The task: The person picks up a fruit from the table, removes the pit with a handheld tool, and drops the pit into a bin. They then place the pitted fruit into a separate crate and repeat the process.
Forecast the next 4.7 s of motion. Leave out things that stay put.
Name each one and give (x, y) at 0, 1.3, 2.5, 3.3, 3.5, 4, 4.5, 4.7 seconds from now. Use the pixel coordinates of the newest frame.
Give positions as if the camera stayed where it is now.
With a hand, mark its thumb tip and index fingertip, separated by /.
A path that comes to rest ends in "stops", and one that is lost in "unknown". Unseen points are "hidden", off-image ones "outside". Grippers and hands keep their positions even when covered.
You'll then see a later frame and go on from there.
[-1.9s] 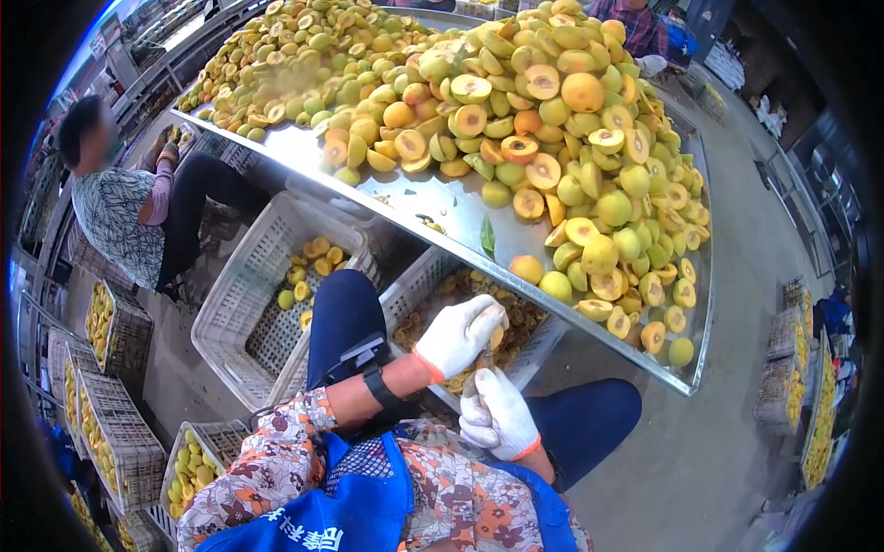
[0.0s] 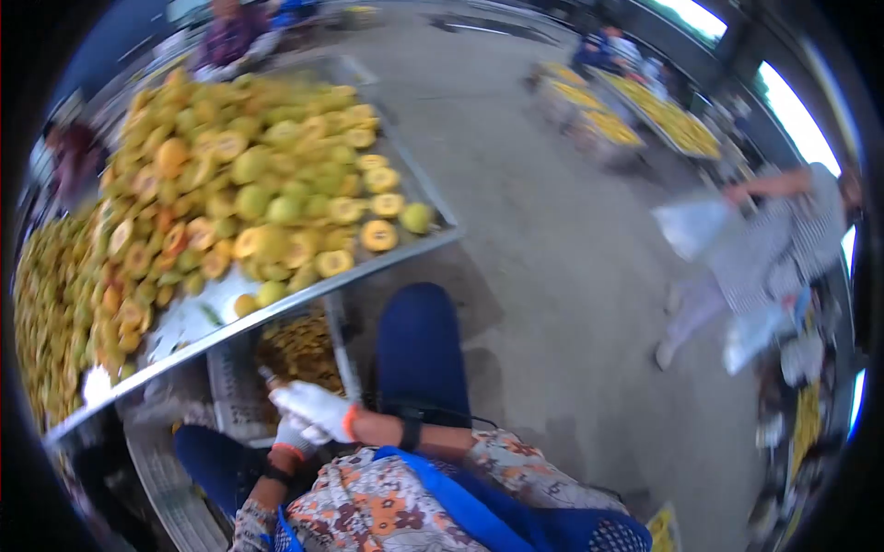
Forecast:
wooden-handled pitting tool: (272, 379) (341, 372) (312, 384) (320, 350) (318, 356) (291, 334) (286, 355) (282, 362)
large yellow-green peach half: (271, 244) (271, 244) (271, 244) (271, 244) (278, 239) (256, 302) (263, 338) (261, 342)
left hand: (295, 403)/(311, 396) (311, 375)/(326, 378) (325, 415)/(330, 403) (260, 283)/(250, 258) (281, 253)/(271, 219) (218, 300)/(243, 283) (232, 335)/(246, 310) (233, 340)/(243, 319)
right hand: (274, 392)/(287, 405) (335, 382)/(338, 399) (312, 398)/(319, 422) (320, 362)/(322, 375) (318, 365)/(323, 379) (284, 360)/(291, 358) (279, 385)/(281, 364) (279, 391)/(283, 362)

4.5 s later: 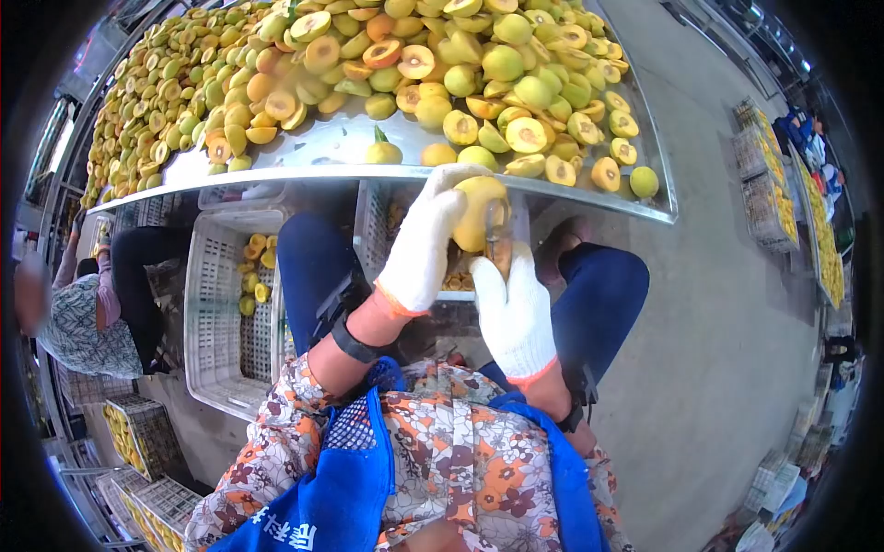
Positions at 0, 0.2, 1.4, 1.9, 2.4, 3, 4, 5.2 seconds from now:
wooden-handled pitting tool: (500, 248) (488, 251) (436, 261) (431, 268) (423, 274) (421, 267) (403, 273) (452, 256)
large yellow-green peach half: (479, 213) (472, 216) (418, 226) (433, 234) (431, 232) (424, 230) (411, 238) hidden
left hand: (459, 194)/(487, 174) (454, 199)/(474, 181) (418, 217)/(418, 206) (430, 223)/(436, 221) (418, 221)/(430, 214) (412, 218)/(427, 212) (388, 214)/(424, 213) (376, 65)/(372, 49)
right hand: (472, 275)/(486, 253) (468, 280)/(487, 251) (423, 277)/(421, 284) (439, 278)/(429, 302) (438, 269)/(422, 295) (435, 264)/(434, 303) (426, 263)/(385, 293) (445, 279)/(447, 291)

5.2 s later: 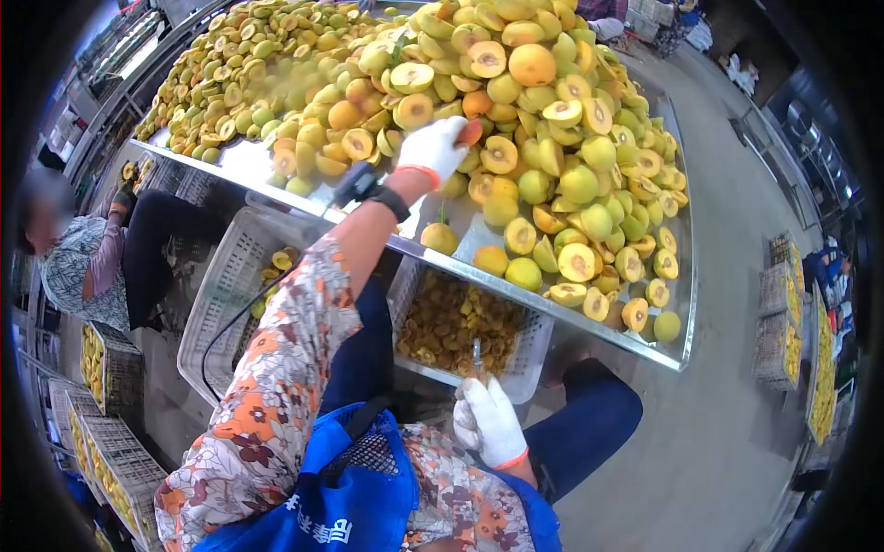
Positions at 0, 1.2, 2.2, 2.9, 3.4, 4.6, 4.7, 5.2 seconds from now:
wooden-handled pitting tool: (479, 367) (466, 357) (471, 368) (450, 357) (450, 364) (476, 352) (474, 353) (465, 365)
red-orange peach half: (470, 132) (464, 323) (484, 340) (466, 335) hidden hidden hidden hidden
golden yellow peach half: (439, 239) (439, 239) (439, 239) (439, 239) (439, 239) (472, 316) (474, 317) (481, 338)
left hand: (463, 146)/(464, 127) (453, 297)/(477, 303) (478, 322)/(491, 323) (458, 297)/(481, 319) (368, 222)/(355, 205) (463, 292)/(488, 298) (471, 298)/(489, 306) (485, 306)/(496, 329)
right hand: (467, 385)/(465, 396) (450, 385)/(450, 370) (466, 382)/(458, 390) (461, 367)/(447, 389) (445, 383)/(444, 397) (457, 378)/(460, 359) (456, 381)/(458, 362) (471, 377)/(453, 394)

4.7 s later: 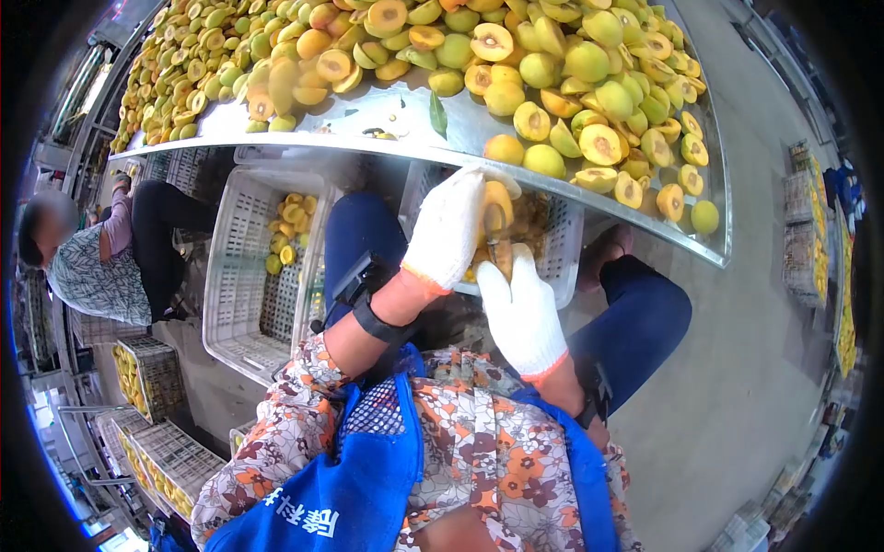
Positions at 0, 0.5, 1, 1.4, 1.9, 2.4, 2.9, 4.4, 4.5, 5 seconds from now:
wooden-handled pitting tool: (501, 253) (492, 265) (505, 266) (505, 268) (524, 261) (516, 255) (515, 267) (503, 261) (502, 263) (507, 258)
golden yellow peach half: (495, 208) (508, 233) (339, 176) hidden hidden hidden hidden hidden hidden hidden
pale yellow peach half: (533, 123) (533, 123) (533, 123) (533, 123) (509, 121) (489, 212) (505, 222) (514, 227) (481, 195) hidden
left hand: (486, 185)/(510, 193) (504, 191)/(522, 220) (328, 146)/(338, 146) (529, 130)/(516, 93) (515, 128)/(501, 100) (483, 197)/(505, 179) (501, 207)/(515, 201) (496, 190)/(537, 207) (453, 161)/(497, 172) (478, 151)/(463, 123)
right hand: (486, 289)/(484, 265) (501, 279)/(483, 303) (505, 288)/(497, 303) (500, 291)/(498, 304) (515, 284)/(511, 292) (505, 290)/(496, 263) (498, 300)/(497, 278) (517, 269)/(498, 295) (517, 279)/(499, 308) (508, 274)/(499, 293)

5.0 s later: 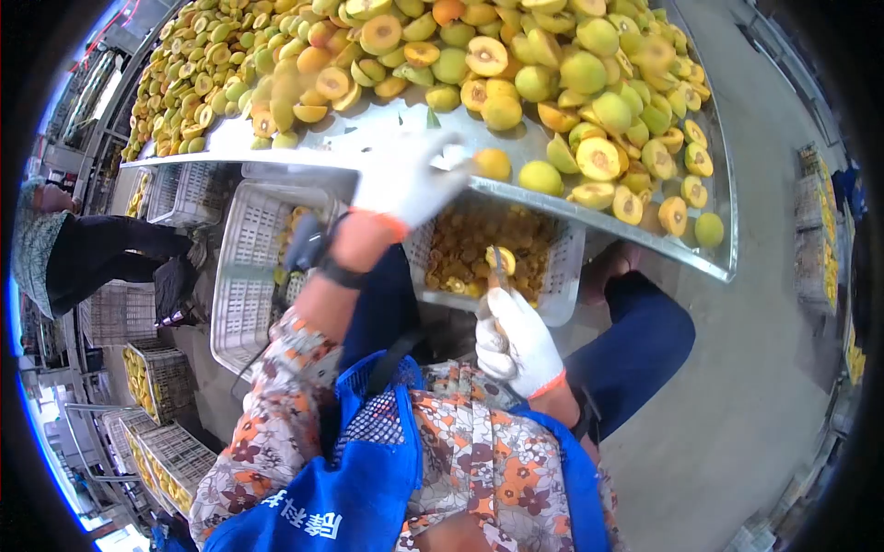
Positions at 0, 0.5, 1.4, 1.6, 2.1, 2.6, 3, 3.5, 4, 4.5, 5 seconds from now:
wooden-handled pitting tool: (497, 279) (497, 285) (492, 278) (491, 283) (494, 288) (500, 289) (496, 297) (489, 295) (483, 298) (483, 299) (474, 293)
orange-yellow peach half: (492, 164) (485, 190) (470, 249) (473, 254) (481, 260) (495, 247) (502, 250) (493, 254) (495, 263) (491, 269) (480, 269)
left hand: (468, 171)/(454, 142) (475, 161)/(469, 136) (449, 209)/(490, 228) (460, 218)/(491, 241) (481, 222)/(504, 242) (495, 239)/(495, 237) (504, 237)/(497, 242) (500, 246)/(510, 242) (489, 241)/(506, 245) (493, 236)/(512, 253) (488, 240)/(510, 260)
right hand: (497, 295)/(488, 314) (497, 301)/(491, 315) (472, 307)/(475, 290) (476, 316)/(472, 299) (478, 317)/(478, 309) (497, 301)/(486, 309) (505, 300)/(496, 332) (501, 301)/(491, 337) (494, 304)/(474, 330) (503, 300)/(478, 327) (496, 294)/(466, 322)

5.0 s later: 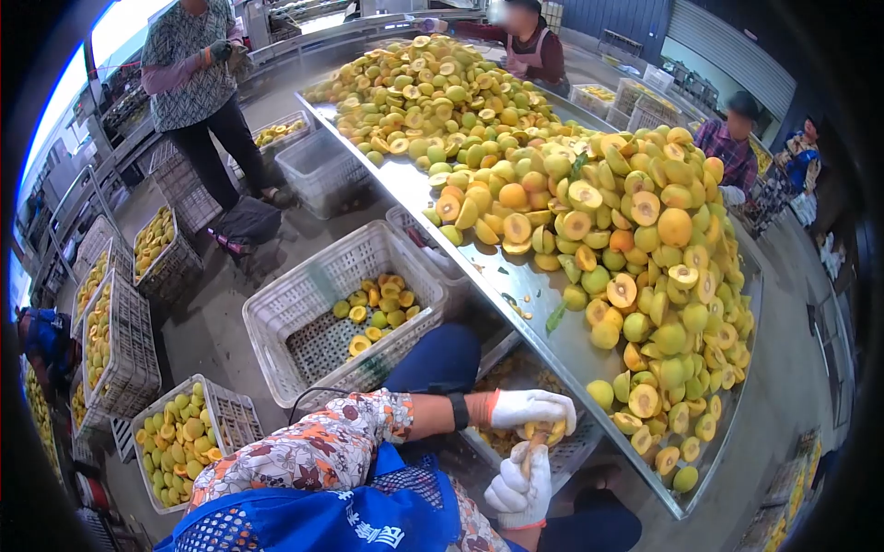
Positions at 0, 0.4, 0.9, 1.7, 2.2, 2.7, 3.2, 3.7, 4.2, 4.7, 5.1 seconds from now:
wooden-handled pitting tool: (536, 442) (534, 437) (534, 440) (536, 438) (536, 442) (545, 437) (555, 442) (546, 438) (546, 438) (549, 446) (554, 451)
small yellow peach half: (605, 334) (605, 334) (605, 334) (605, 334) (602, 341) (540, 405) (548, 394) (554, 411) (564, 411) (569, 421) (568, 427)
left hand: (567, 416)/(565, 434) (563, 405)/(563, 432) (559, 400)/(566, 426) (560, 314)/(567, 292) (599, 355)/(611, 331) (536, 405)/(558, 400) (544, 371)/(568, 384) (553, 387)/(576, 402) (561, 402)/(585, 395) (577, 412)/(585, 419) (575, 424)/(584, 419)
right hand: (545, 450)/(522, 456) (544, 448)/(520, 456) (543, 451)/(518, 462) (527, 447)/(515, 454) (525, 449)/(516, 455) (534, 446)/(523, 452) (535, 449)/(536, 445) (522, 446)/(537, 442) (517, 449)/(533, 434) (529, 457)/(534, 447) (546, 457)/(533, 465)

